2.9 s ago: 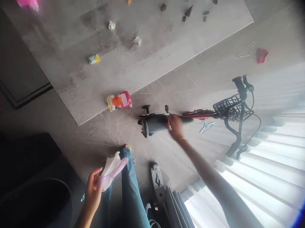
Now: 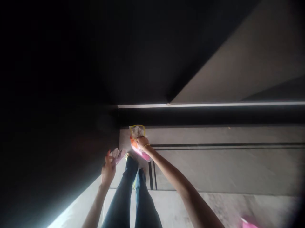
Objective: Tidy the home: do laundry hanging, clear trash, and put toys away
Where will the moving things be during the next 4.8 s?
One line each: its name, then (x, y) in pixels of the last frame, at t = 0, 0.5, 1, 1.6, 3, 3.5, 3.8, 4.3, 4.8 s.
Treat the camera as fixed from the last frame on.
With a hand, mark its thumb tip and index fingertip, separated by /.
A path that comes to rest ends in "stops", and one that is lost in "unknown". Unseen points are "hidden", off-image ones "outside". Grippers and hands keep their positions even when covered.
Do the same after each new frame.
pink and orange plastic pouch: (140, 142) (127, 124) (117, 107) hidden hidden hidden hidden hidden hidden
small white underwear with lilac trim: (117, 156) (121, 156) (125, 155) outside hidden hidden hidden hidden hidden

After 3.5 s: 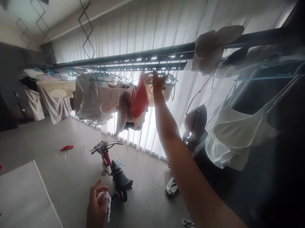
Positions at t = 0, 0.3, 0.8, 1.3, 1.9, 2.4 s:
small white underwear with lilac trim: (105, 201) (112, 189) (127, 172) (127, 183) (118, 179) (121, 175)
small blue plastic hanger: hidden hidden (143, 145) (141, 164) (130, 191) (127, 181)
left hand: (109, 193)/(102, 181) (112, 177)/(108, 166) (130, 169)/(128, 161) (122, 177)/(120, 170) (114, 168)/(109, 157) (107, 164)/(104, 150)

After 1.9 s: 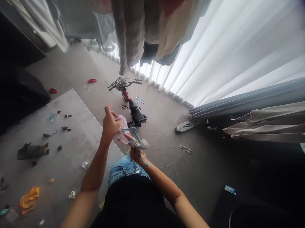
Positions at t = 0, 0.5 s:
small white underwear with lilac trim: (124, 130) (128, 125)
small blue plastic hanger: (136, 141) (136, 130)
left hand: (119, 119)/(113, 105) (111, 112)/(106, 95)
right hand: (129, 144)/(125, 146) (143, 135)/(141, 137)

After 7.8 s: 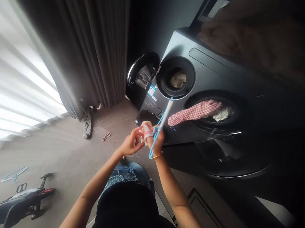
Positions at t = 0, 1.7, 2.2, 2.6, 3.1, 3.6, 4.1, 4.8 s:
small blue plastic hanger: (160, 129) (147, 154) (154, 147) (160, 163) outside hidden hidden hidden
cream child's shirt with pink collar: (147, 132) (119, 152) (134, 166) (130, 172) outside hidden hidden hidden
right hand: (146, 127)/(151, 132) (144, 155)/(143, 163) (148, 149)/(145, 134) (159, 178)/(152, 165) outside unknown

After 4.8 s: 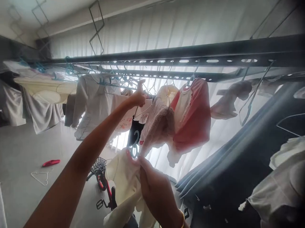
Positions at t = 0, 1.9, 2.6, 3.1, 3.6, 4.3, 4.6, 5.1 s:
left hand: (148, 97)/(149, 84) outside unknown
right hand: (144, 168)/(135, 161) outside unknown

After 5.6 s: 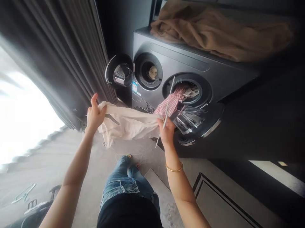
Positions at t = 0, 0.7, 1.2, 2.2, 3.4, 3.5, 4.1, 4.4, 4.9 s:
white wire hanger: (166, 114) (141, 111) (127, 126) (137, 81) (82, 119) (76, 122) (81, 112) (93, 119) (97, 124)
white child's top: (126, 124) (137, 135) (104, 128) (91, 136) (74, 126) (82, 127) (92, 134) (99, 134) (101, 141)
left hand: (105, 106)/(97, 94) (124, 127)/(125, 118) (101, 111)/(94, 103) (77, 110)/(71, 93) (48, 96)/(42, 88) (54, 103)/(46, 95) (77, 110)/(71, 104) (68, 114)/(65, 106) (63, 118)/(58, 104)
right hand: (157, 118)/(160, 125) (138, 117)/(146, 127) (128, 128)/(130, 121) (130, 100)/(124, 98) (75, 135)/(87, 128) (80, 131)/(95, 130) (83, 121)/(94, 125) (94, 126)/(85, 120) (99, 128)/(100, 131)

